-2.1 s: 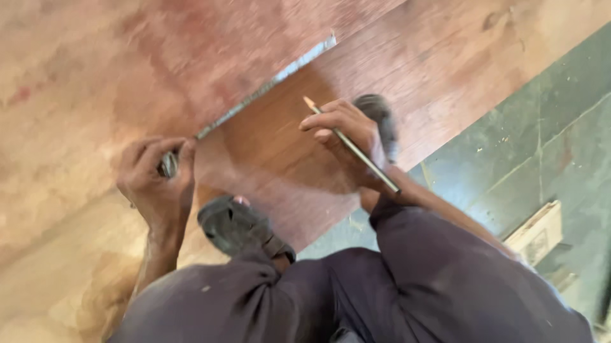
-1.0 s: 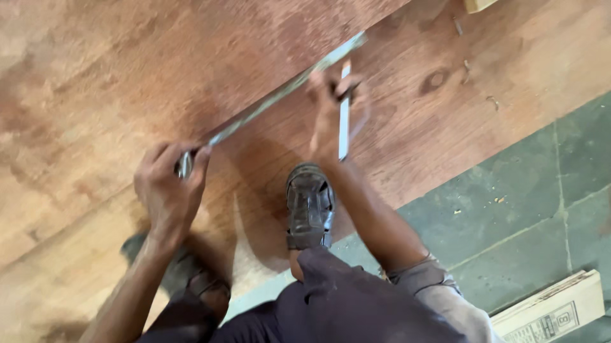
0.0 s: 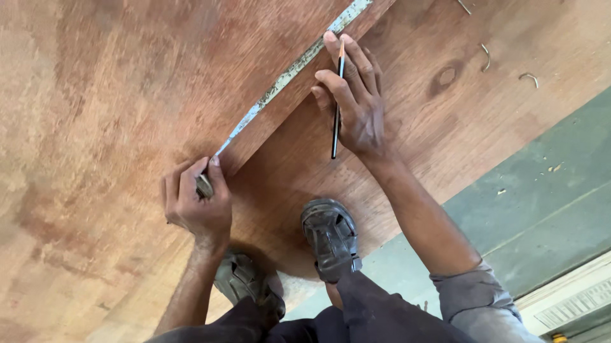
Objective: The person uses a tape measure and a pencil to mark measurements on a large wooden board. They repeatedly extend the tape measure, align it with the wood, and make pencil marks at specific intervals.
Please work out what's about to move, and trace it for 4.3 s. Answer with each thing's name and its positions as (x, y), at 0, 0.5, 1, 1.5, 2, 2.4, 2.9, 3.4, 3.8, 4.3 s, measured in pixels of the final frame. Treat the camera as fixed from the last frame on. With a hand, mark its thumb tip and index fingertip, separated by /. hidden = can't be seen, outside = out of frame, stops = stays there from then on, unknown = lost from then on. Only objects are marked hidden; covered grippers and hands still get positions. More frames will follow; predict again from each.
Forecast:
metal tape measure: (203, 185) (216, 187) (212, 185) (224, 178) (217, 174) (218, 175) (221, 170) (220, 168) (221, 167) (222, 182)
black and silver striped pencil: (338, 100) (342, 100) (337, 98) (357, 92) (375, 103) (331, 87) (333, 88) (337, 89) (341, 89) (401, 131)
left hand: (212, 158)/(204, 160) (220, 162)/(215, 161) (217, 159)/(214, 162) (230, 154)/(224, 153) (220, 149)/(212, 150) (215, 152)/(210, 153) (220, 149)/(216, 151) (219, 150)/(216, 149) (220, 148)/(217, 149) (235, 146)/(229, 149)
right hand: (315, 83)/(322, 74) (320, 83)/(327, 74) (318, 83)/(327, 77) (342, 72)/(339, 58) (326, 94)/(315, 75) (295, 87)/(284, 86) (295, 87)/(285, 84) (299, 88)/(291, 86) (299, 89)/(289, 87) (375, 106)/(370, 93)

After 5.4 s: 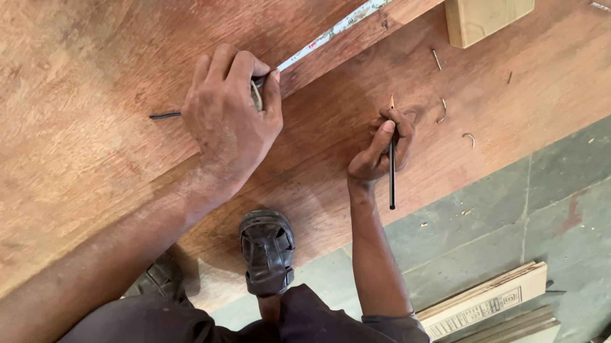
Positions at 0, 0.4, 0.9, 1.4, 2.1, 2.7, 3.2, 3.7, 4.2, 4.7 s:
metal tape measure: (256, 92) (256, 86) (255, 87) (252, 85) (255, 87) (254, 88) (252, 88) (248, 87) (168, 67) (56, 204)
black and silver striped pencil: (392, 152) (392, 151) (391, 149) (391, 147) (390, 147) (388, 151) (388, 151) (387, 148) (401, 142) (367, 139)
left hand: (277, 71)/(262, 76) (277, 69)/(262, 76) (278, 69)/(263, 74) (276, 67)/(260, 73) (280, 67)/(265, 70) (275, 70)/(260, 71) (275, 70)/(258, 70) (272, 68)/(254, 69) (194, 46)/(177, 64) (80, 187)/(71, 189)
right hand: (391, 123)/(389, 110) (392, 122)/(391, 110) (390, 120)/(388, 107) (389, 120)/(394, 103) (387, 120)/(390, 104) (386, 122)/(390, 104) (386, 123)/(389, 104) (385, 121)/(388, 103) (399, 114)/(398, 99) (360, 114)/(358, 96)

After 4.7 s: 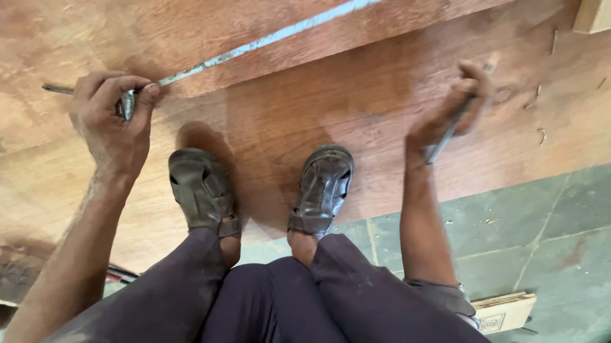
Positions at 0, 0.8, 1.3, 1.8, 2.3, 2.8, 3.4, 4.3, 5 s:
metal tape measure: (127, 103) (110, 106) (114, 97) (114, 102) (144, 95) (120, 112) (92, 130) (99, 138) (70, 153)
black and silver striped pencil: (460, 112) (306, 77) (307, 71) (306, 72) (328, 74) (343, 74) (340, 73) (341, 71) (322, 89)
left hand: (154, 92)/(146, 91) (127, 94)/(120, 92) (128, 88)/(121, 91) (127, 89)/(122, 91) (152, 86)/(143, 82) (140, 96)/(127, 97) (113, 114)/(104, 112) (117, 128)/(109, 122) (88, 135)/(87, 127)
right hand: (465, 84)/(464, 67) (302, 61)/(285, 39) (305, 61)/(286, 37) (306, 59)/(286, 40) (332, 57)/(309, 44) (333, 60)/(326, 50) (328, 54)/(323, 52) (341, 68)/(317, 53) (321, 74)/(305, 56)

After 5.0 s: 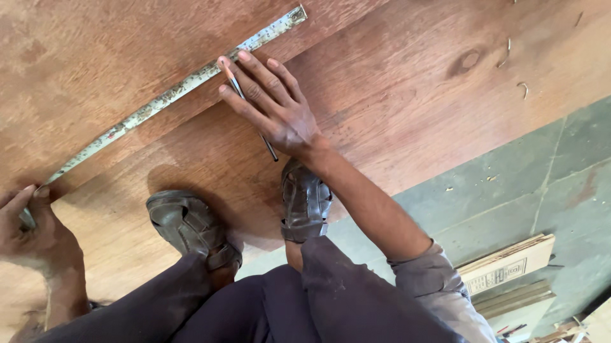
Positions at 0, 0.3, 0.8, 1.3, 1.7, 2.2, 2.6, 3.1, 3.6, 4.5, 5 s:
metal tape measure: (27, 217) (33, 216) (40, 216) (41, 213) (39, 212) (46, 214) (55, 202) (63, 194) (65, 192) (72, 187) (81, 185)
black and silver striped pencil: (250, 112) (253, 115) (259, 117) (259, 118) (256, 118) (263, 116) (296, 109) (353, 59) (362, 68) (241, 113) (240, 110)
left hand: (42, 196)/(39, 190) (48, 196)/(42, 191) (53, 194)/(49, 191) (57, 190)/(54, 187) (56, 194)/(55, 189) (62, 190)/(54, 187) (72, 184)/(61, 178) (80, 179)/(73, 173) (81, 175)/(70, 171) (83, 172)/(77, 168) (87, 172)/(87, 175)
right hand: (247, 97)/(223, 86) (245, 100)/(226, 90) (253, 102)/(234, 93) (253, 102)/(232, 94) (255, 101)/(230, 92) (257, 94)/(228, 87) (287, 82)/(278, 72) (334, 37)/(339, 15) (348, 44)/(350, 15) (211, 99)/(204, 98) (213, 95)/(204, 96)

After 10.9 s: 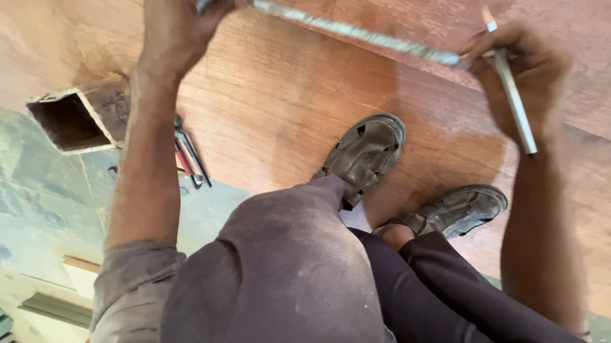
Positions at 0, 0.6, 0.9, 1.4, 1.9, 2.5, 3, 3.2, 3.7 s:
metal tape measure: (203, 5) outside outside (324, 65) (439, 134) (506, 176) (495, 189) (505, 186) outside
black and silver striped pencil: (510, 82) (476, 87) (519, 136) outside (581, 244) outside outside outside outside
left hand: (236, 15)/(229, 4) outside outside (339, 50)/(340, 58) (457, 133)/(457, 127) (516, 180)/(527, 173) (507, 190)/(517, 181) (518, 188)/(529, 180) outside
right hand: (471, 59)/(474, 54) (460, 48)/(466, 46) (517, 92)/(529, 85) outside (591, 213)/(589, 207) outside outside outside outside

